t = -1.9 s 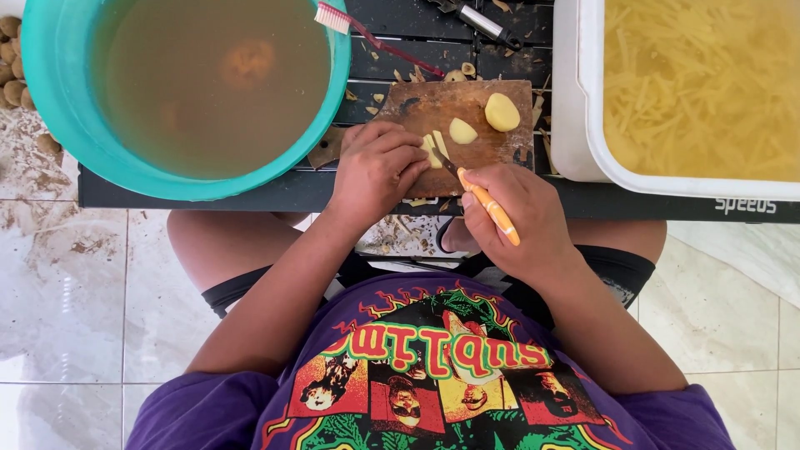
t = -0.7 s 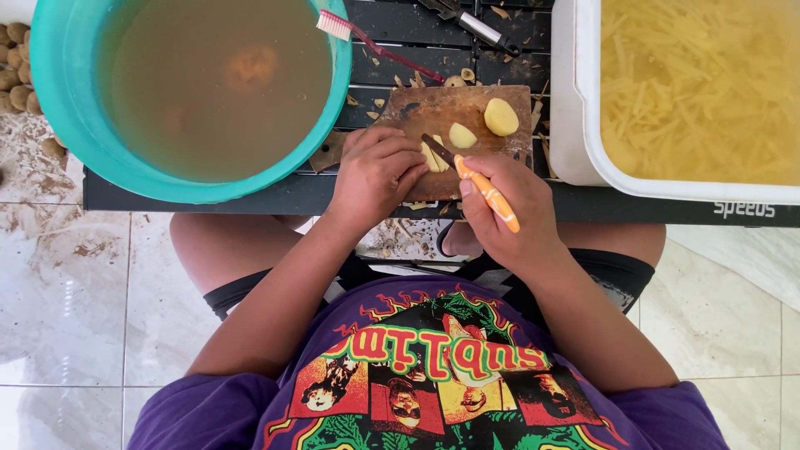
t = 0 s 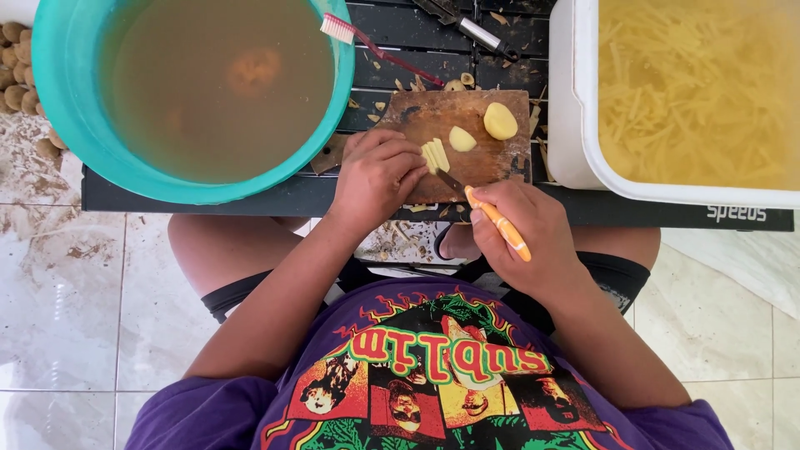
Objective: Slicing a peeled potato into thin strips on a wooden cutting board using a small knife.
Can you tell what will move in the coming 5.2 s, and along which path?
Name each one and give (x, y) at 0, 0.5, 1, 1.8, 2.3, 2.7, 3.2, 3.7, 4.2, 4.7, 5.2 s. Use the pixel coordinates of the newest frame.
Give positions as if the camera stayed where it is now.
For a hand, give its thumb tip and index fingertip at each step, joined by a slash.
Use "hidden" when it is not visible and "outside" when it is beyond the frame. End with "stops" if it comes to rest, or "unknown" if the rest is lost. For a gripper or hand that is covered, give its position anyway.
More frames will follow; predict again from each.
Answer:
small orange-handled knife: (482, 209) (492, 190) (466, 185) (505, 211) (479, 202) (472, 219) (463, 194) stops
left hand: (425, 166)/(424, 165) (423, 165)/(422, 165) (421, 165)/(419, 166) (424, 165)/(428, 159) (422, 167)/(425, 136) (429, 154)/(436, 154) (428, 133)/(422, 140) (429, 137)/(422, 145) (428, 139)/(421, 145) (426, 139)/(435, 137) (432, 167)/(440, 144)
right hand: (473, 209)/(470, 196) (495, 187)/(493, 172) (459, 187)/(459, 167) (507, 211)/(505, 192) (474, 222)/(478, 197) (468, 251)/(466, 216) (474, 233)/(473, 194) (464, 235)/(460, 194) (467, 236)/(462, 200) (473, 234)/(474, 196) (471, 234)/(468, 199)

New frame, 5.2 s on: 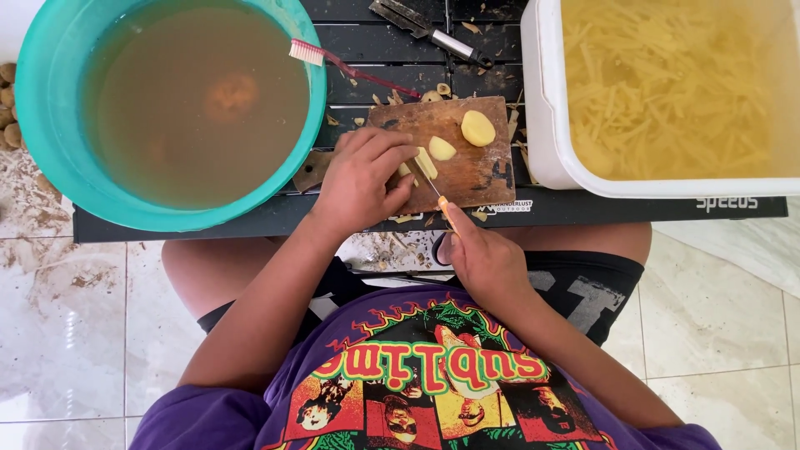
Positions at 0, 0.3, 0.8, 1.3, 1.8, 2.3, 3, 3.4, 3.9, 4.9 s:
small orange-handled knife: (442, 202) (445, 199) (450, 198) (457, 194) (458, 193) (459, 191) (451, 195) (455, 193) (459, 199) (489, 172)
left hand: (412, 176)/(416, 154) (412, 176)/(420, 153) (412, 175)/(419, 155) (413, 179)/(420, 137) (416, 180)/(430, 143) (419, 179)/(424, 154) (415, 175)/(423, 141) (415, 174)/(426, 135) (410, 184)/(404, 174) (422, 150)/(426, 152)
right hand: (456, 240)/(450, 205) (459, 235)/(452, 199) (464, 234)/(462, 195) (470, 233)/(466, 199) (469, 231)/(466, 197) (472, 230)/(471, 193) (463, 232)/(458, 199) (467, 231)/(467, 193) (473, 233)/(468, 202) (507, 214)/(495, 185)

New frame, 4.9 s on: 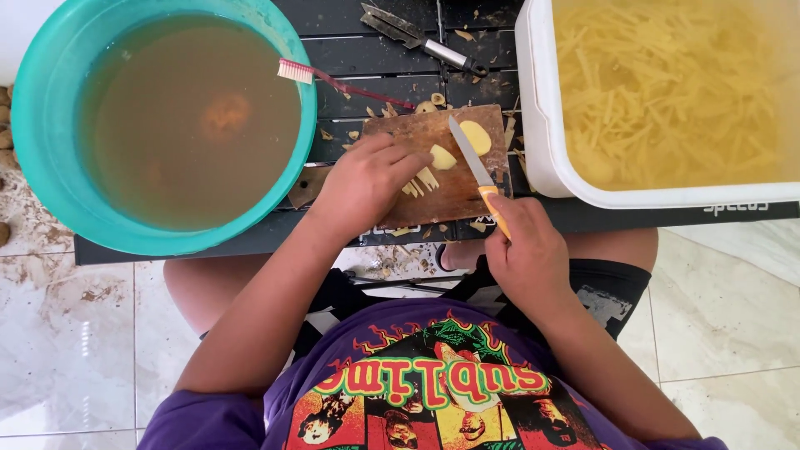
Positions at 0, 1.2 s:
small orange-handled knife: (485, 185) (438, 227)
left hand: (415, 167)/(420, 168) (399, 196)/(398, 190)
right hand: (505, 227)/(491, 199) (450, 257)/(445, 223)

